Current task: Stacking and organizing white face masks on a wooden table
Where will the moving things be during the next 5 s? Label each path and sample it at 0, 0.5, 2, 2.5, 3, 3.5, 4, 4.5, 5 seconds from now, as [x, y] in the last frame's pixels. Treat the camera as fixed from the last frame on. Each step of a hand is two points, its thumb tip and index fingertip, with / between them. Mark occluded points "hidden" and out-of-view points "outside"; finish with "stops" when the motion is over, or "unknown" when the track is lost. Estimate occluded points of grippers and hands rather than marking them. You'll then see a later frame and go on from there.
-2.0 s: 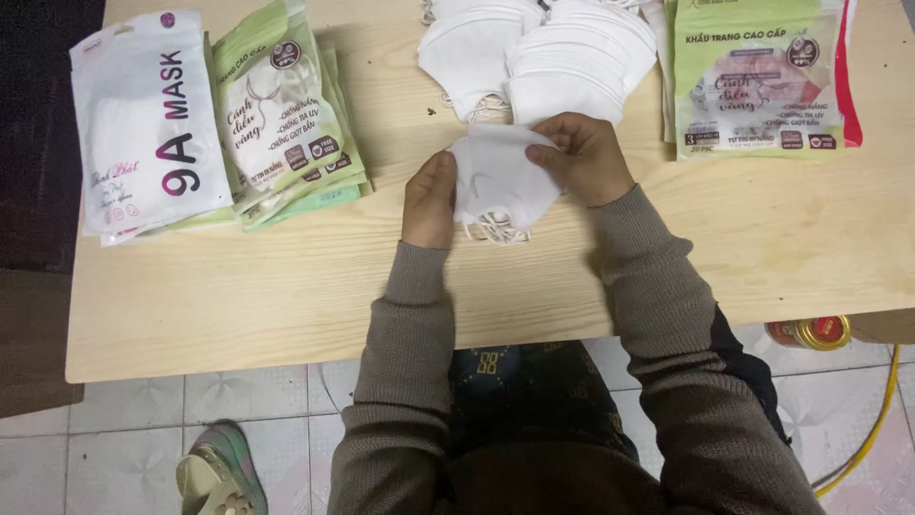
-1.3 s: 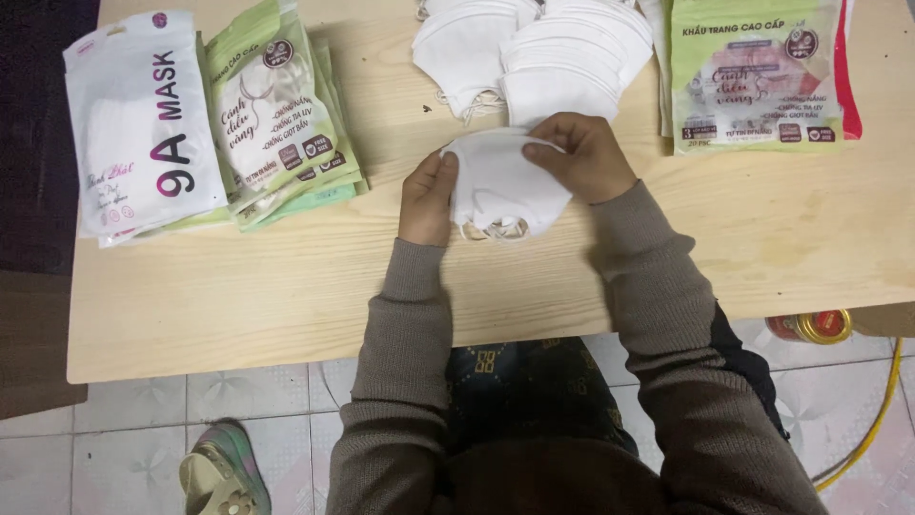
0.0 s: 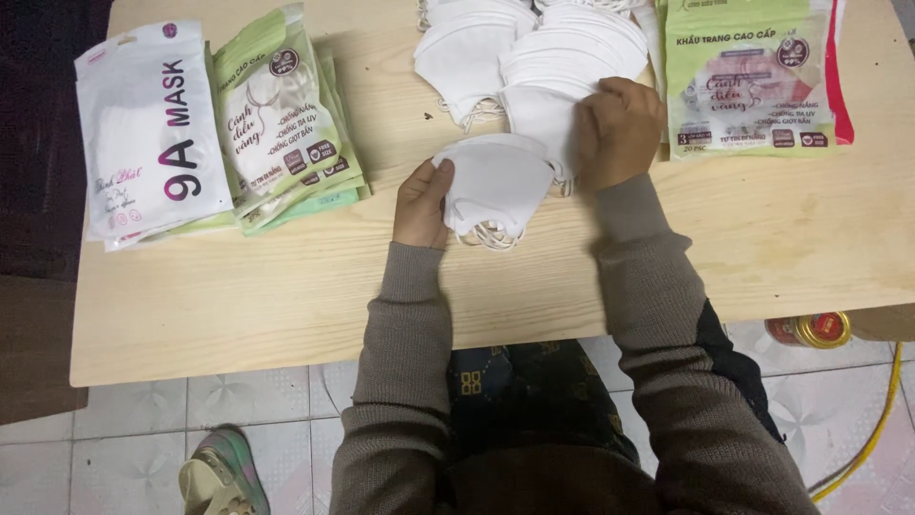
white face mask: [546, 117] [541, 145] hidden hidden hidden hidden hidden hidden hidden
white face mask: hidden [550, 76] [544, 139] [498, 176] [493, 172] [495, 177] stops
white face mask: hidden hidden hidden [553, 104] [553, 104] [553, 104] [548, 116] [547, 119] [578, 90]
right hand: [586, 104]/[583, 105] [570, 122]/[575, 121] [571, 114]/[583, 106] [521, 154]/[522, 133] [523, 137]/[531, 130] [521, 145]/[527, 142] [571, 126]/[586, 97] [565, 129]/[585, 107] [608, 89]/[619, 90]

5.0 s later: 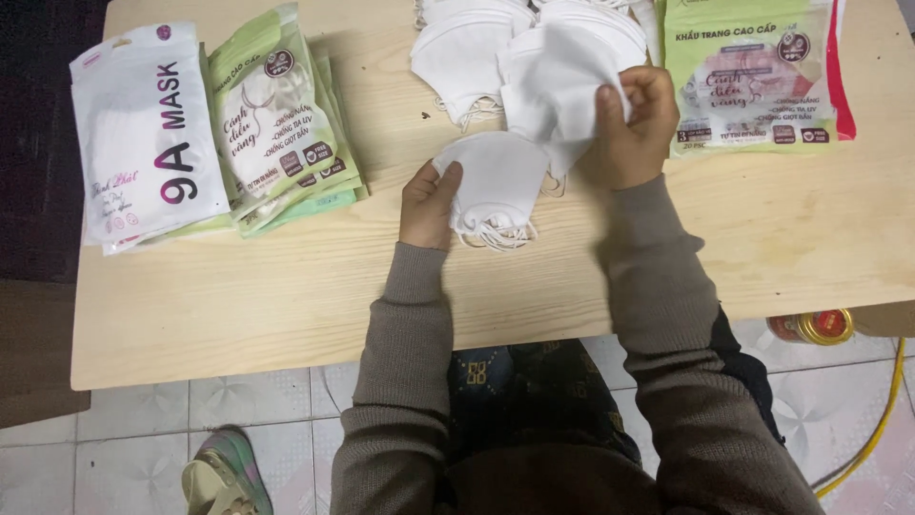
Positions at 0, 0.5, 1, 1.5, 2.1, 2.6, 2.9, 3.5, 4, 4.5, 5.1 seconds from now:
white face mask: [575, 86] [497, 173] [495, 177] [494, 178] [493, 177] hidden hidden hidden hidden hidden hidden
white face mask: hidden [550, 101] [543, 113] [546, 112] [546, 116] [506, 169] [494, 178] [500, 180] hidden hidden hidden
white face mask: hidden hidden hidden hidden hidden [558, 92] [558, 92] [549, 112] [534, 152] [500, 184] [501, 185]
white face mask: hidden hidden hidden hidden hidden hidden hidden hidden [550, 86] [550, 86] [546, 107]
right hand: [604, 85]/[616, 86] [513, 167]/[520, 130] [563, 122]/[575, 105] [590, 104]/[591, 95] [576, 113]/[589, 119] [527, 140]/[538, 128] [511, 149]/[521, 143] [572, 123]/[584, 105] [551, 129]/[554, 122] [526, 139]/[530, 131] [583, 108]/[589, 85]

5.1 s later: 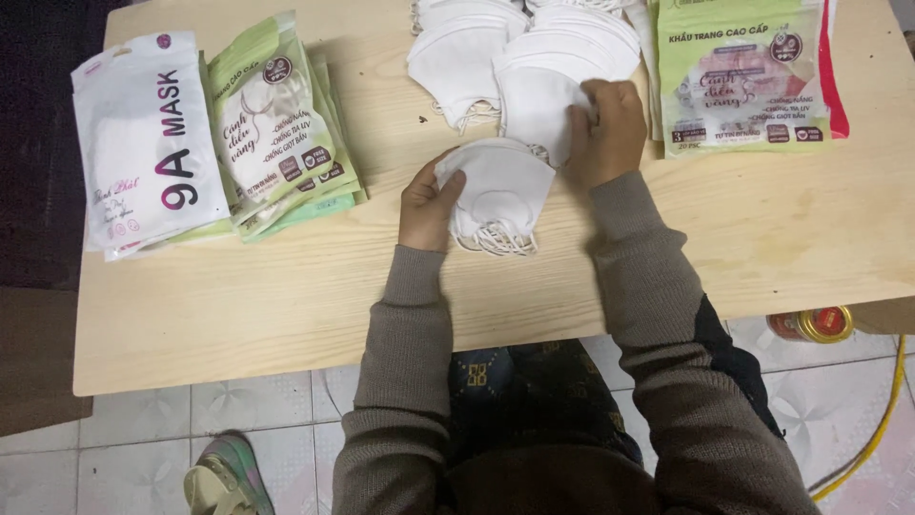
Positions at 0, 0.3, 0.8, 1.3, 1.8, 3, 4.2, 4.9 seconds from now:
stack of white face masks: [499, 192] [492, 191] [486, 190] [487, 184] [483, 175] [480, 194] [463, 184] [445, 204]
white face mask: [542, 109] [553, 115] [484, 178] hidden hidden hidden hidden hidden
left hand: [461, 173]/[457, 150] [453, 169]/[454, 154] [450, 167]/[435, 146] [424, 158]/[433, 147] [407, 185]/[410, 135] [413, 153]/[466, 159] [419, 164]/[412, 129] [413, 148]/[436, 157]
right hand: [579, 109]/[585, 87] [595, 93]/[603, 88] [532, 147]/[507, 131] [497, 195]/[496, 168] [504, 199]/[493, 148] [487, 186]/[488, 160] [460, 207]/[477, 171] [477, 197]/[469, 174]

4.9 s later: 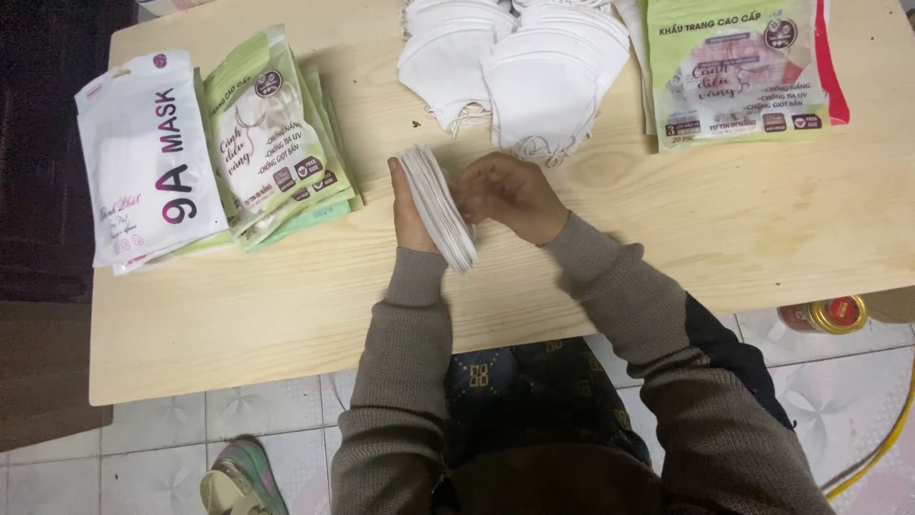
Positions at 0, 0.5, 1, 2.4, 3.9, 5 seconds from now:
stack of white face masks: [437, 207] [450, 209] [451, 207] [458, 205] stops
right hand: [468, 200]/[459, 177] [468, 186]/[460, 156] [458, 205]/[457, 180] [473, 191]/[462, 170] [465, 201]/[458, 164] [462, 202]/[452, 166]

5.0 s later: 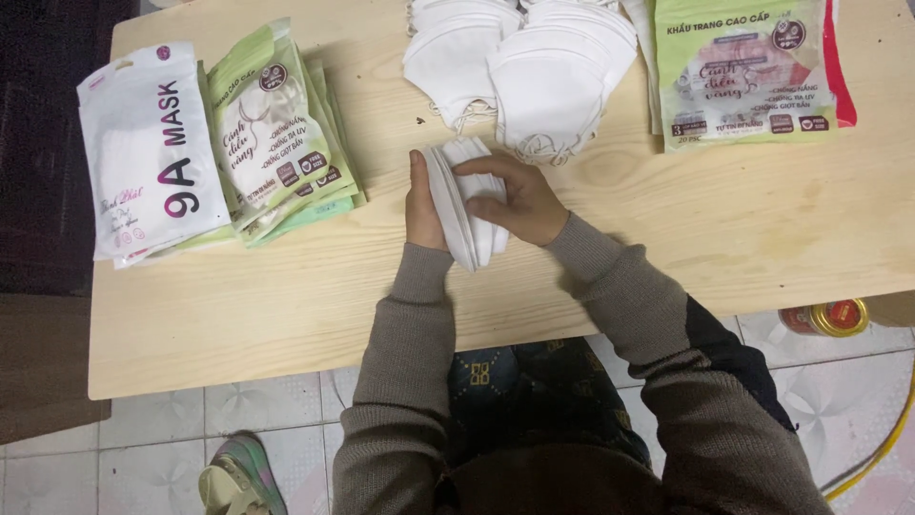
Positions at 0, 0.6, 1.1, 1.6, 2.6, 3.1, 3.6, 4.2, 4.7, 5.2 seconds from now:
stack of white face masks: [465, 200] [465, 202] [467, 202] [468, 202] [469, 204] [472, 201] [567, 78] [516, 229] [486, 217] [461, 213]
white face mask: hidden hidden hidden hidden hidden [453, 210] [488, 147] stops
left hand: [414, 148]/[439, 148] [414, 150]/[444, 147] [414, 149]/[440, 152] [416, 151]/[447, 152] [417, 152]/[448, 149] [420, 153]/[444, 155] [465, 177]/[453, 156] [519, 256]/[503, 212] [492, 247]/[475, 217] [470, 236]/[455, 212]
right hand: [467, 200]/[458, 163] [472, 192]/[459, 153] [466, 204]/[458, 163] [464, 203]/[457, 163] [475, 184]/[464, 145] [469, 203]/[473, 130] [582, 112]/[617, 85] [528, 270]/[546, 175] [626, 185]/[623, 151] [751, 165]/[741, 154]

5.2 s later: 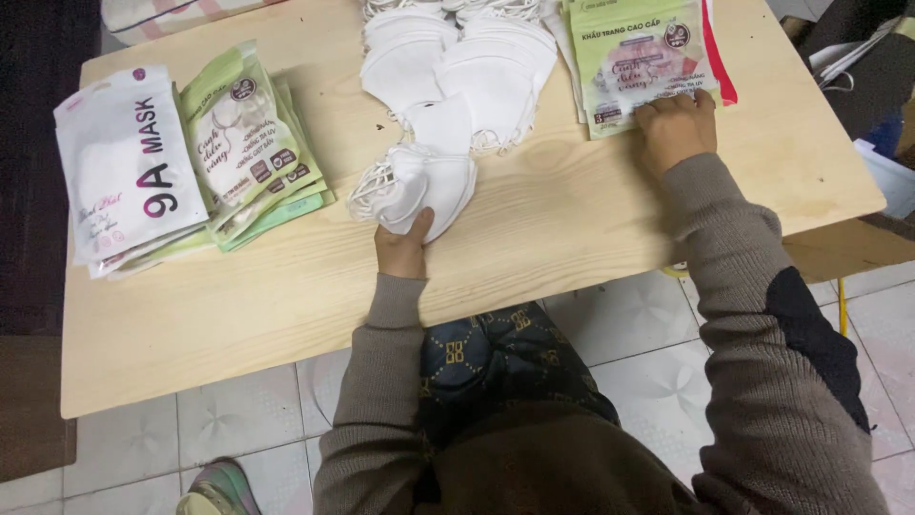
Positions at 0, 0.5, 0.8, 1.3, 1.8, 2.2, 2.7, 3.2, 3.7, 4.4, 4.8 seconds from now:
stack of white face masks: [420, 192] [370, 254] [318, 286] [317, 301] [524, 251] [593, 184] [588, 185] [585, 187] stops
green mask pouch: [643, 60] [644, 53] [612, 103] [450, 258] [434, 250] [449, 254] [445, 258] [446, 259] [446, 261] [460, 270] [444, 274]
left hand: [430, 210]/[415, 192] [390, 274]/[362, 248] [342, 297]/[299, 282] [344, 319]/[296, 301] [499, 292]/[463, 244] [533, 234]/[488, 196] [536, 240]/[488, 194] [538, 249]/[494, 197] [520, 263]/[480, 214] [537, 324]/[519, 262] [519, 310]/[487, 282]
right hand: [658, 136]/[649, 128] [652, 116]/[644, 110] [575, 149]/[567, 111] [391, 243]/[375, 232] [528, 263]/[512, 243] [590, 195]/[601, 153] [584, 197]/[594, 155] [582, 198]/[594, 155] [581, 200]/[592, 160] stops

